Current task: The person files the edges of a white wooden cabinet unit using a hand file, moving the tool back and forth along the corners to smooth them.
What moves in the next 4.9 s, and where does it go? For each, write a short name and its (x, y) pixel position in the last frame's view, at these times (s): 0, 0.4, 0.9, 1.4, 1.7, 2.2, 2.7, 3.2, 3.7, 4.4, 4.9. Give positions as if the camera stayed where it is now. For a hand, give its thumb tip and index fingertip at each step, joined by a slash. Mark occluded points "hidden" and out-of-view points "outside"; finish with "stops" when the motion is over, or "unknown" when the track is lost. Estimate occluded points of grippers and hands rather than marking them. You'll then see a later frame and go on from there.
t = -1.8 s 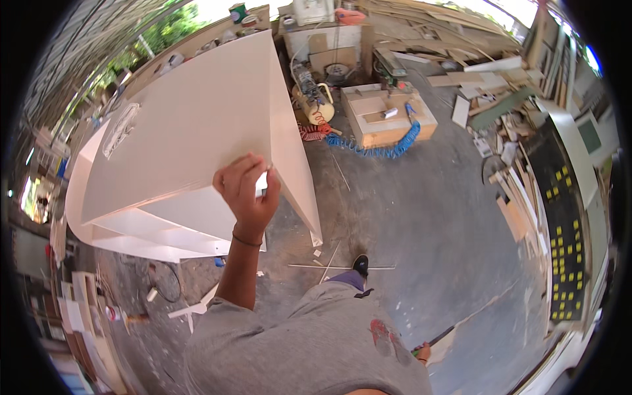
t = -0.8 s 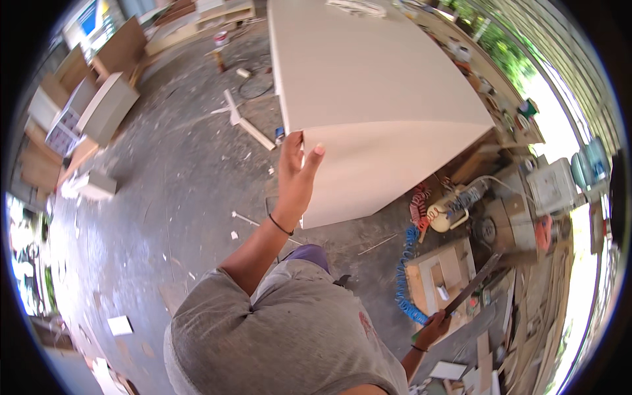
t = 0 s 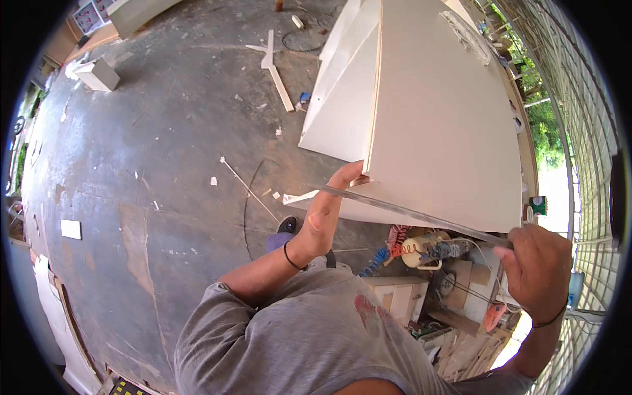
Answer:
long metal hand file with green handle: (430, 218) (415, 196) (414, 183) (416, 182) (421, 193) (428, 184) (427, 179) (414, 169) (440, 178) (419, 174) (440, 179)
left hand: (305, 222)/(366, 166) (308, 163)/(387, 171) (323, 153)/(385, 168) (318, 155)/(376, 165) (303, 167)/(365, 157) (256, 156)/(307, 131) (304, 115)/(315, 104) (287, 111)/(285, 100) (310, 111)/(301, 92) (290, 118)/(286, 95) (299, 119)/(293, 86)
right hand: (496, 252)/(516, 245) (486, 228)/(509, 214) (486, 205)/(509, 194) (480, 195)/(504, 189) (460, 213)/(483, 205) (486, 198)/(507, 190) (482, 193)/(501, 183) (454, 178)/(479, 171) (489, 189)/(512, 183) (451, 187)/(468, 180) (473, 188)/(489, 181)

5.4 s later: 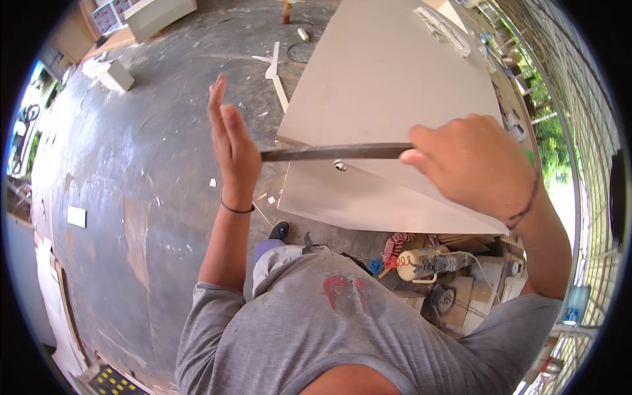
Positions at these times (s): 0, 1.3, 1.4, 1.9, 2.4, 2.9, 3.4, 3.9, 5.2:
long metal hand file with green handle: (380, 151) (372, 138) (371, 135) (348, 138) (365, 147) (380, 155) (407, 167) (419, 185) (484, 212)
left hand: (223, 105)/(227, 79) (204, 101)/(212, 87) (202, 101)/(210, 87) (211, 115)/(209, 108) (227, 127)/(215, 117) (233, 139)/(208, 135) (273, 141)/(226, 134) (298, 159)/(251, 153) (431, 181)/(391, 154)
right hand: (410, 156)/(433, 150) (447, 158)/(439, 142) (449, 156)/(434, 137) (430, 156)/(396, 154) (440, 164)/(413, 157) (452, 172)/(427, 161) (468, 184)/(444, 169) (473, 196)/(452, 185) (521, 214)/(508, 203)

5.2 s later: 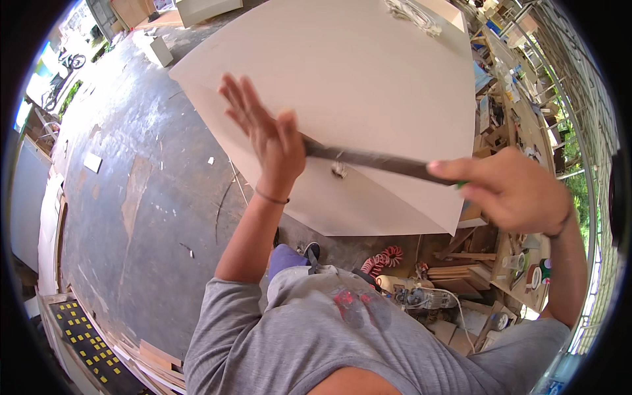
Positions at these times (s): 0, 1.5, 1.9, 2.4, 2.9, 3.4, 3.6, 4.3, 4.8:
long metal hand file with green handle: (380, 162) (430, 206) (418, 208) (455, 216) (466, 230) (455, 224) (450, 227) (494, 221) (492, 218)
left hand: (292, 109)/(239, 78) (357, 156)/(310, 112) (344, 160)/(296, 120) (362, 145)/(291, 104) unknown
right hand: (473, 190)/(440, 163) (489, 243)/(478, 223) (473, 238)/(460, 216) (495, 242)/(481, 226) (499, 241)/(487, 230) (495, 245)/(483, 233) (490, 249)/(478, 235) (526, 260)/(523, 237) (497, 279)/(496, 258)

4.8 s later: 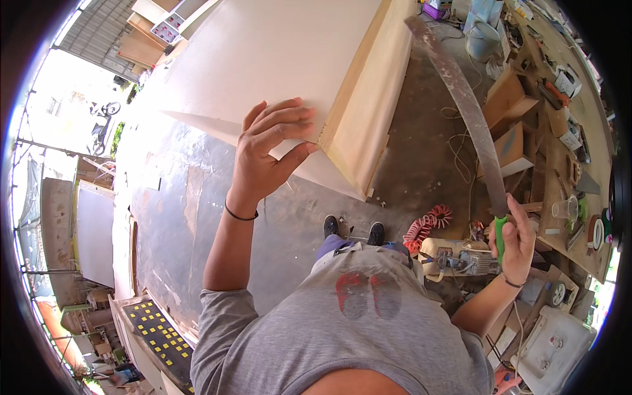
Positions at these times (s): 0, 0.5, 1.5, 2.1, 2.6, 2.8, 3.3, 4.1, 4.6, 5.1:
long metal hand file with green handle: (479, 133) (478, 129) (483, 142) (480, 127) (495, 136) (500, 134) (496, 135) (532, 134) (558, 140) (259, 118)
left hand: (313, 147)/(311, 133) (308, 143)/(310, 139) (302, 132)/(299, 75) (335, 114)/(321, 72) (307, 146)/(317, 127) (303, 145)/(312, 100) (331, 139)/(324, 76) (320, 146)/(327, 126) (299, 136)/(305, 118) (193, 133)/(165, 122)
right hand: (507, 226)/(506, 193) (504, 219)/(503, 186) (501, 226)/(500, 198) (491, 206)/(490, 178) (500, 218)/(501, 191) (504, 217)/(505, 189) (500, 210)/(499, 186) (522, 220)/(527, 191) (513, 228)/(522, 189) (373, 89)/(336, 63)

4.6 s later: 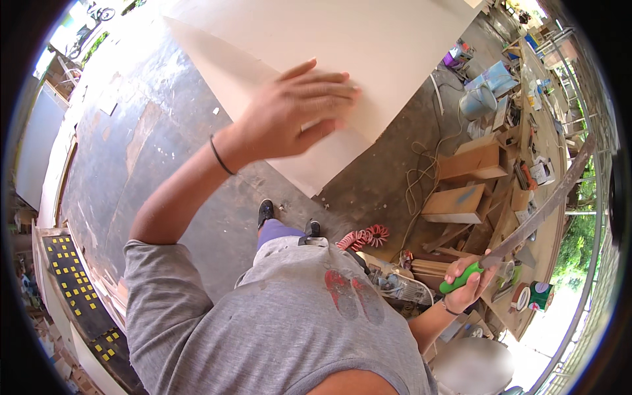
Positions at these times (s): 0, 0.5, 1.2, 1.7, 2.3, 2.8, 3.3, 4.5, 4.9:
long metal hand file with green handle: (533, 222) (353, 90) (365, 114) (369, 122) (377, 127) (371, 133) (364, 123) (358, 233) (394, 227)
left hand: (334, 122)/(351, 108) (232, 59)/(200, 27) (291, 55)/(247, 26) (302, 66)/(256, 34) (312, 66)/(266, 29) (299, 71)/(257, 37) (289, 73)/(251, 43) (344, 137)/(368, 117) (338, 146)/(358, 124)
right hand: (477, 272)/(489, 244) (478, 141)/(449, 94) (480, 151)/(423, 113) (483, 157)/(429, 128) (483, 172)/(430, 131) (467, 165)/(418, 138) (455, 152)/(413, 130) (381, 277)/(378, 255) (400, 275)/(404, 252)

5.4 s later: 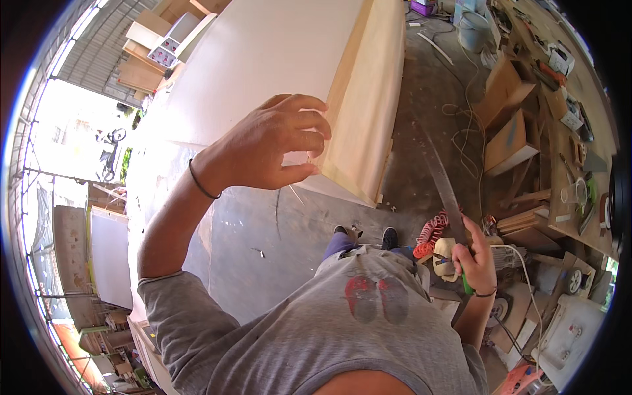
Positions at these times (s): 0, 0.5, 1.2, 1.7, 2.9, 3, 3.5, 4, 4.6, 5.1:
long metal hand file with green handle: (449, 202) (458, 213) (391, 217) (431, 227) (465, 316) (449, 325) (369, 312) (347, 309) (418, 250) (374, 288)
left hand: (307, 165)/(306, 156) (280, 139)/(290, 125) (278, 216)/(297, 198) (254, 163)/(251, 119) (203, 127)/(196, 116) (208, 130)/(202, 118) (234, 129)/(236, 123) (207, 124)/(209, 120) (188, 107)/(192, 108) (211, 68)/(217, 65)
right hand: (458, 247)/(461, 216) (435, 254)/(461, 226) (335, 277)/(384, 253) (380, 273)/(433, 253) (412, 330)/(455, 312) (402, 332)/(447, 311) (315, 325)/(357, 315) (327, 314)/(346, 304) (414, 256)/(414, 254) (378, 291)/(376, 292)

